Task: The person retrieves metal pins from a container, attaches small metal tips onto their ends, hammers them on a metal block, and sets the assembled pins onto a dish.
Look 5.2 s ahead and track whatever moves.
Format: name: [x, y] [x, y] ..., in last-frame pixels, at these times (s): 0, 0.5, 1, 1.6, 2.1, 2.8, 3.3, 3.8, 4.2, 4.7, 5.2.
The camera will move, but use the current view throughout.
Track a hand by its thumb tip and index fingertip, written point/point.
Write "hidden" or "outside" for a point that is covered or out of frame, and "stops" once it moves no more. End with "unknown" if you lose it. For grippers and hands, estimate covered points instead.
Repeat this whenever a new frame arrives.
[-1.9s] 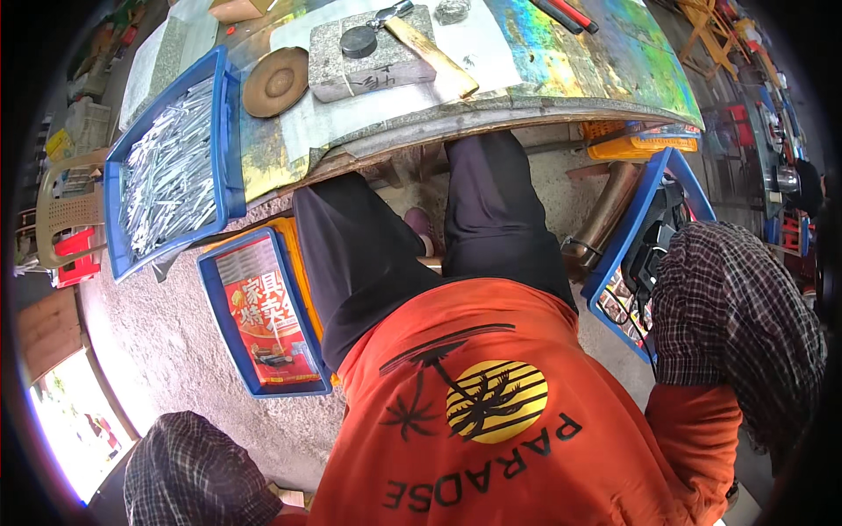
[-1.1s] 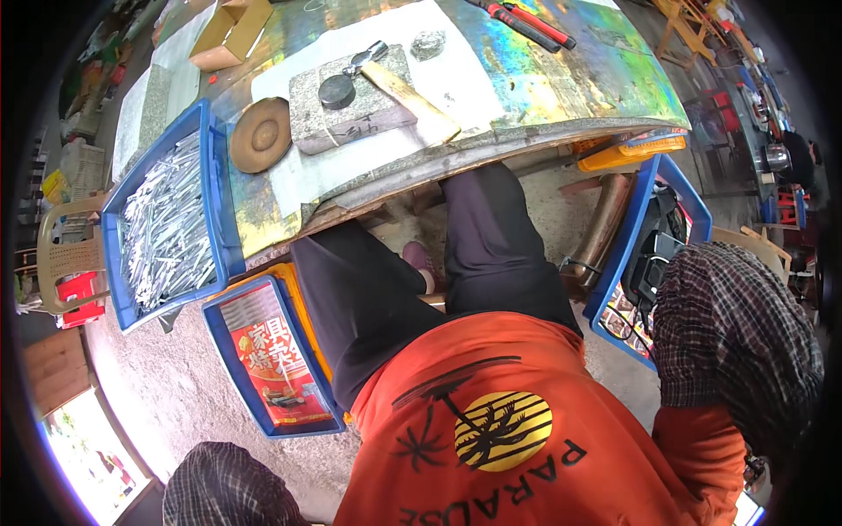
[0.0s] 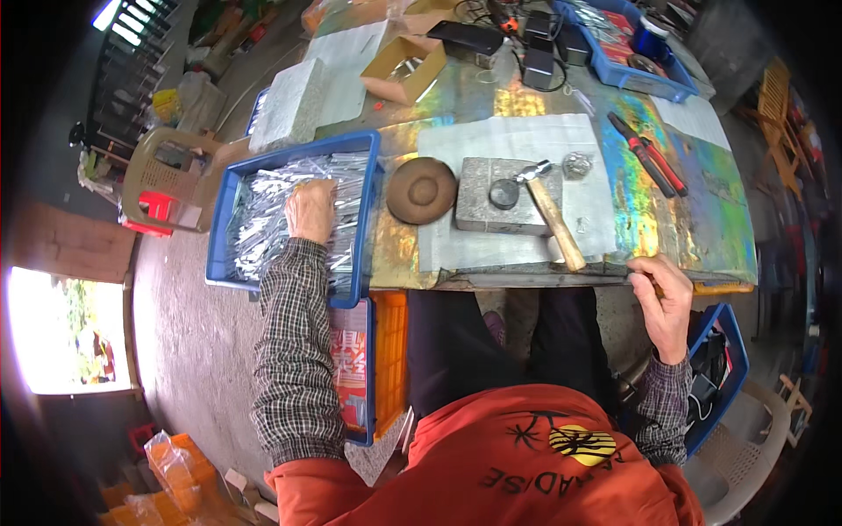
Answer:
slim silver metal pin: hidden hidden hidden [355, 193] [422, 217] [434, 226] [459, 219] [466, 235] stops
left hand: [328, 194]/[331, 186] [329, 200]/[335, 192] [323, 205]/[323, 204] [356, 213]/[360, 206] [427, 235]/[429, 227] [441, 240]/[441, 235] [465, 232]/[470, 226] [474, 246]/[476, 237] [473, 249]/[476, 240] [475, 252]/[476, 243] [476, 254]/[473, 249]
right hand: [636, 275]/[635, 264] [608, 263]/[610, 257] [592, 216]/[594, 211] [599, 233]/[600, 229] [588, 226]/[590, 223] [589, 218]/[592, 213] [591, 226]/[587, 218] [516, 275]/[510, 261] [507, 275]/[505, 263] stops

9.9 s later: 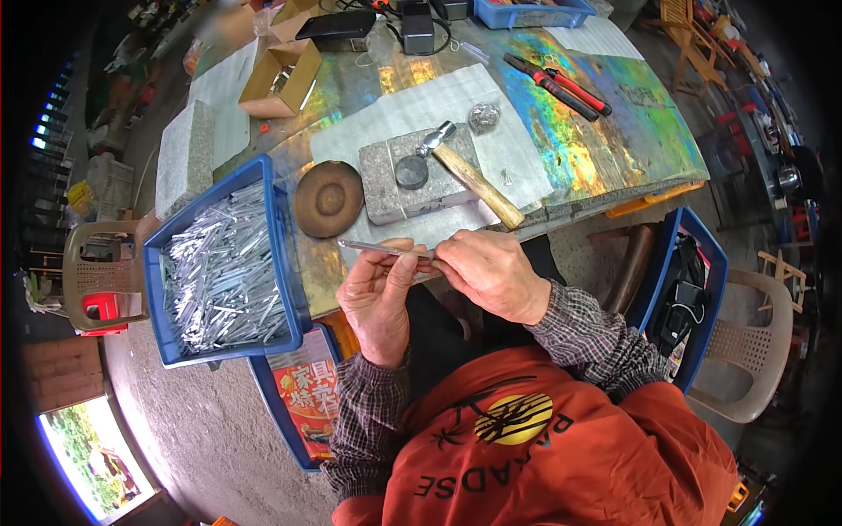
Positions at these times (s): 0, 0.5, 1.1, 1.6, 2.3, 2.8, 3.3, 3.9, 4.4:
wooden-handled ball-peen hammer: [472, 180] [472, 180] [472, 180] [461, 173] [463, 174] [490, 150] [499, 147] [468, 160] [499, 156]
slim silver metal pin: [387, 249] [390, 242] [386, 224] [367, 163] [391, 162] [401, 167] hidden hidden [342, 157]
left hand: [408, 255]/[405, 242] [409, 250]/[405, 241] [402, 232]/[401, 223] [386, 171]/[384, 162] [399, 175]/[391, 163] [406, 175]/[399, 164] [410, 173]/[403, 160] [410, 171]/[402, 158] [367, 164]/[370, 161]
right hand: [443, 265]/[443, 255] [438, 259]/[444, 252] [441, 240]/[441, 236] [485, 211]/[484, 185] [485, 214]/[481, 175] [518, 187]/[520, 157] [510, 199]/[511, 164] [504, 193]/[504, 171] [516, 188]/[520, 167]

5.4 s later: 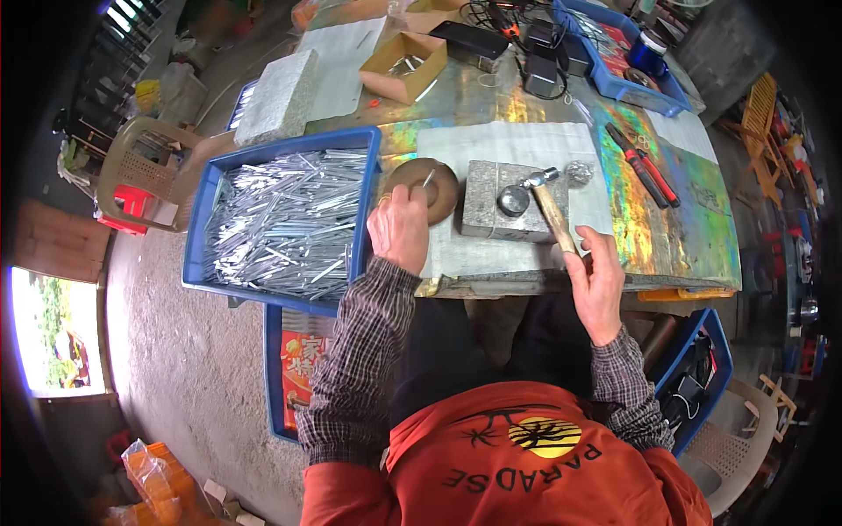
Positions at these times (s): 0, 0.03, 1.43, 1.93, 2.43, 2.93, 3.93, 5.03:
slim silver metal pin: hidden hidden [352, 179] [395, 199] [423, 200] [479, 220] [498, 245] [491, 242]
left hand: [412, 201]/[413, 201] [410, 202]/[412, 200] [358, 198]/[357, 195] [405, 211]/[406, 205] [431, 211]/[437, 212] [495, 235]/[498, 226] [503, 253]/[510, 239] [507, 253]/[508, 241]
right hand: [566, 252]/[578, 229] [569, 253]/[580, 231] [579, 247]/[583, 244] [578, 242]/[581, 240] [592, 243]/[597, 237] [591, 247]/[589, 238] [538, 275]/[540, 275] [532, 264]/[535, 268]

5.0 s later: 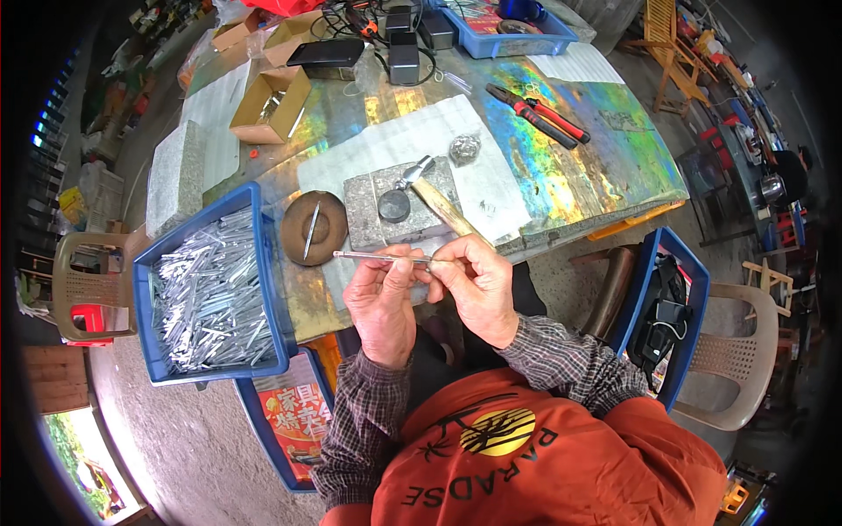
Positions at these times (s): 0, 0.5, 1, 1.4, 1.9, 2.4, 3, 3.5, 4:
wooden-handled ball-peen hammer: [446, 212] [446, 212] [441, 209] [441, 207] [444, 204] [453, 195] [432, 190] [464, 180] [465, 179]
slim silver metal pin: [383, 256] [380, 259] [341, 215] [362, 193] [375, 196] [388, 202] [378, 195] [370, 190] hidden
left hand: [403, 262]/[401, 249] [393, 263]/[393, 252] [364, 219]/[366, 209] [375, 199]/[374, 189] [383, 205]/[381, 194] [390, 209]/[386, 198] [393, 207]/[387, 193] [384, 199]/[383, 190] [351, 209]/[347, 197]
right hand: [433, 262]/[438, 265] [430, 264]/[436, 261] [464, 251]/[463, 228] [464, 251]/[465, 210] [469, 242]/[468, 205] [491, 232]/[493, 204] [496, 237]/[494, 197] [497, 216]/[497, 194] [504, 206]/[498, 181]

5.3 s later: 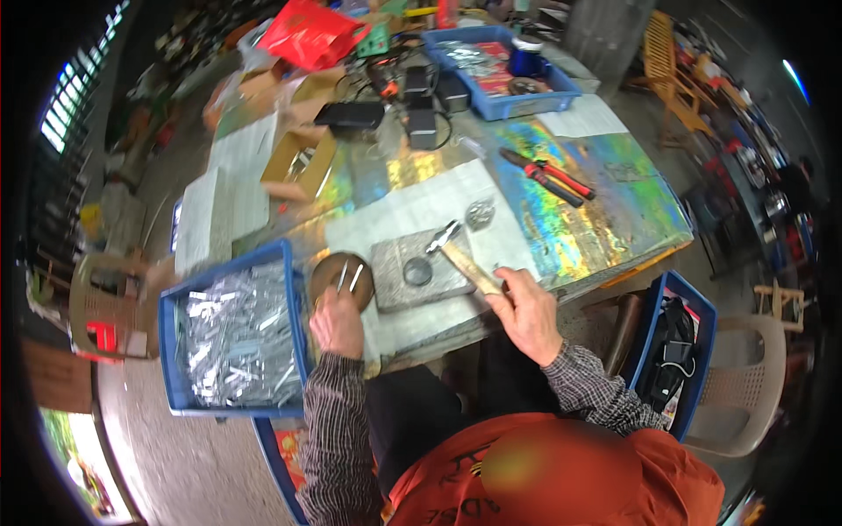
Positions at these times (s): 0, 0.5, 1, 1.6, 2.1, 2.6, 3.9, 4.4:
left hand: [342, 300]/[343, 301] [346, 307]/[343, 296] [347, 303]/[344, 293] [364, 311]/[365, 294] [368, 297]/[363, 273] [358, 316]/[358, 296] [366, 334]/[351, 314] [369, 326]/[356, 307]
right hand: [485, 297]/[498, 273] [485, 295]/[497, 278] [489, 290]/[499, 280] [496, 285]/[501, 279] [506, 279]/[509, 273] [544, 137]/[546, 134] [530, 95]/[532, 92] [527, 93]/[528, 94]

